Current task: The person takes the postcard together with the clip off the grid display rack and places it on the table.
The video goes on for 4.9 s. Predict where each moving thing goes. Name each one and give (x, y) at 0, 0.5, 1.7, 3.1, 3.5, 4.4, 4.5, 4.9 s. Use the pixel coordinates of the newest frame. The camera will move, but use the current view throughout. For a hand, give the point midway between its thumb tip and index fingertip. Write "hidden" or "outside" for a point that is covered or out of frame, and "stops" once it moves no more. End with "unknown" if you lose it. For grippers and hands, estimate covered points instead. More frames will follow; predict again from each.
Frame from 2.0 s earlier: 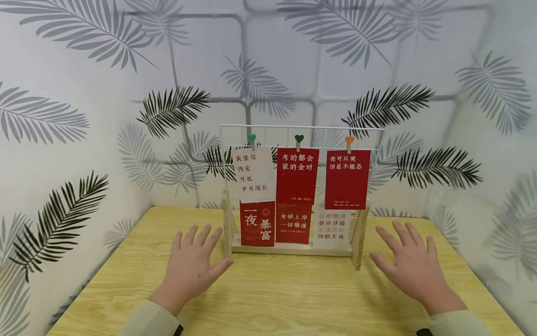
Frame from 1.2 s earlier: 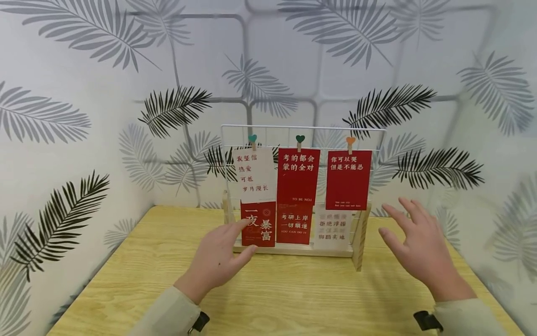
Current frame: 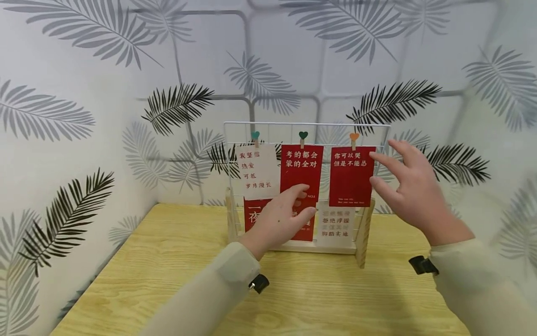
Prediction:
red postcard reading 你可以哭但是不能怂: (352, 176) (352, 176) (352, 176) (349, 177) (349, 177) (343, 186) (343, 187) (341, 193)
wooden clip with orange heart: (354, 140) (354, 140) (354, 139) (354, 144) (357, 142) (371, 148) (372, 149) (379, 158)
left hand: (310, 196) (322, 187) (329, 180) (327, 181) (327, 181) (322, 188) (322, 189) (321, 196)
right hand: (365, 168) (355, 150) (346, 138) (350, 139) (354, 137) (367, 143) (369, 144) (375, 154)

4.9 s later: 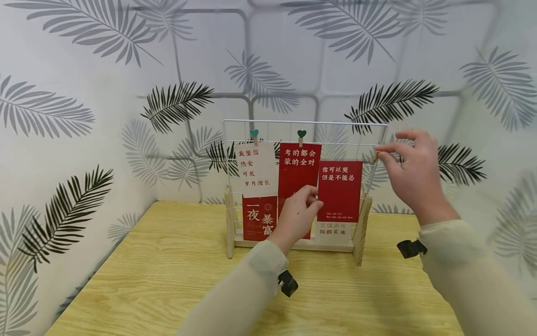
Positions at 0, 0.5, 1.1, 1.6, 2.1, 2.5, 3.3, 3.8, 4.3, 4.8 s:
red postcard reading 你可以哭但是不能怂: (339, 191) (340, 203) (340, 222) (342, 242) (342, 259) (339, 268) (341, 271) (343, 276) stops
wooden clip with orange heart: (376, 157) (379, 174) (381, 200) (390, 219) (387, 236) (384, 249) (382, 264) (381, 269) stops
left hand: (319, 195) (320, 205) (321, 222) (324, 241) (323, 252) (322, 259) (324, 264) stops
right hand: (372, 153) (376, 170) (379, 193) (386, 210) (381, 225) (377, 237) (374, 251) stops

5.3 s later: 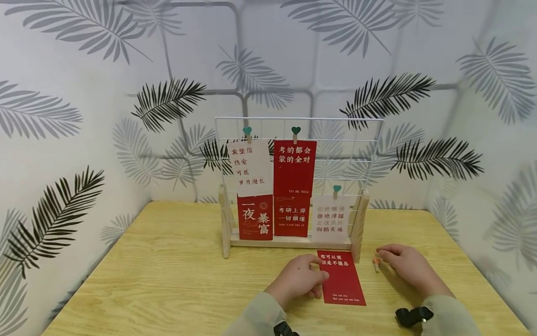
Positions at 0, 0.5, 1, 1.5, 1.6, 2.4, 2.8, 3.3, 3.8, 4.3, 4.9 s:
left hand: (323, 261) (322, 256) (318, 248) (316, 244) (316, 243) (314, 238) (312, 234) (303, 226) (294, 213) (290, 201) (284, 193)
right hand: (370, 243) (372, 239) (372, 231) (368, 227) (368, 226) (359, 222) (355, 215) (348, 209) (340, 200) (329, 185) (323, 172)

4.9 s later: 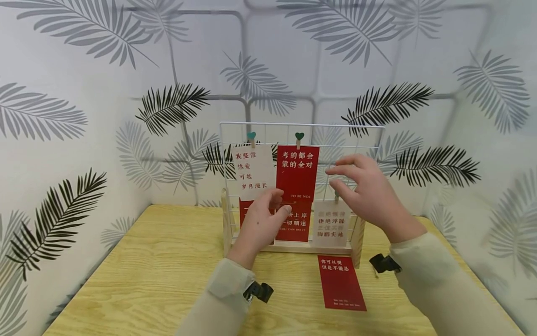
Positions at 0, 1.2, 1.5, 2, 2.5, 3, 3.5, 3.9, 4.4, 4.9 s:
left hand: (287, 197) (285, 183) (284, 182) (283, 178) (282, 178) (283, 178) stops
right hand: (326, 177) (318, 162) (317, 157) (312, 150) (310, 144) (303, 139) (299, 137) stops

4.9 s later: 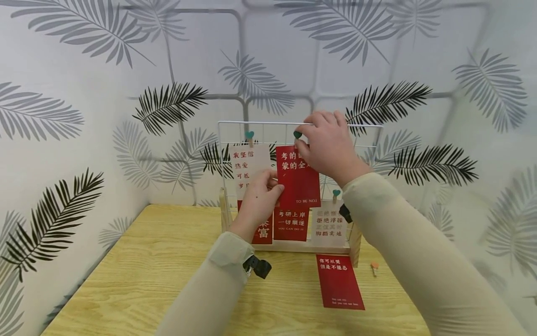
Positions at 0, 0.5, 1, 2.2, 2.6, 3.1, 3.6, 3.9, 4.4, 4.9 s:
red postcard reading 考的都会蒙的全对: (299, 176) (297, 178) (296, 178) (296, 178) (295, 180) (295, 184) (297, 188) (296, 192) (296, 198) (296, 207)
wooden clip with dark green heart: (297, 138) (295, 139) (295, 141) (295, 144) (295, 143) (300, 142) (304, 146) (306, 151) (314, 158) (323, 168)
left hand: (284, 180) (282, 180) (281, 180) (281, 180) (279, 182) (279, 185) (281, 189) (280, 192) (281, 198) (281, 205)
right hand: (296, 138) (296, 137) (295, 137) (295, 139) (296, 138) (301, 137) (304, 141) (307, 146) (314, 153) (323, 163)

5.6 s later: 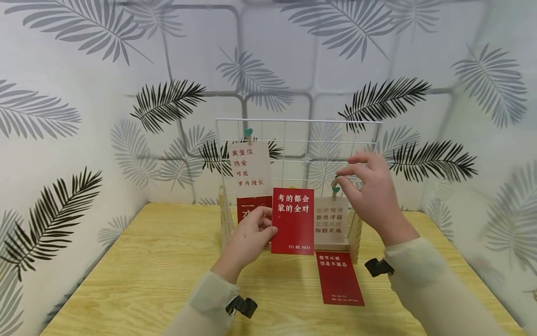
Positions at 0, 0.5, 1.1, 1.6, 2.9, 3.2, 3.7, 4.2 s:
red postcard reading 考的都会蒙的全对: (293, 221) (296, 235) (297, 247) (297, 253) (297, 268) (298, 269) (299, 273) (301, 275)
wooden clip with dark green heart: (335, 181) (342, 191) (353, 203) (362, 212) (374, 238) (372, 244) (376, 257) (381, 264)
left hand: (278, 216) (280, 227) (282, 239) (283, 244) (285, 257) (285, 259) (285, 263) (286, 264)
right hand: (335, 175) (342, 184) (352, 197) (358, 209) (368, 227) (366, 233) (369, 243) (373, 250)

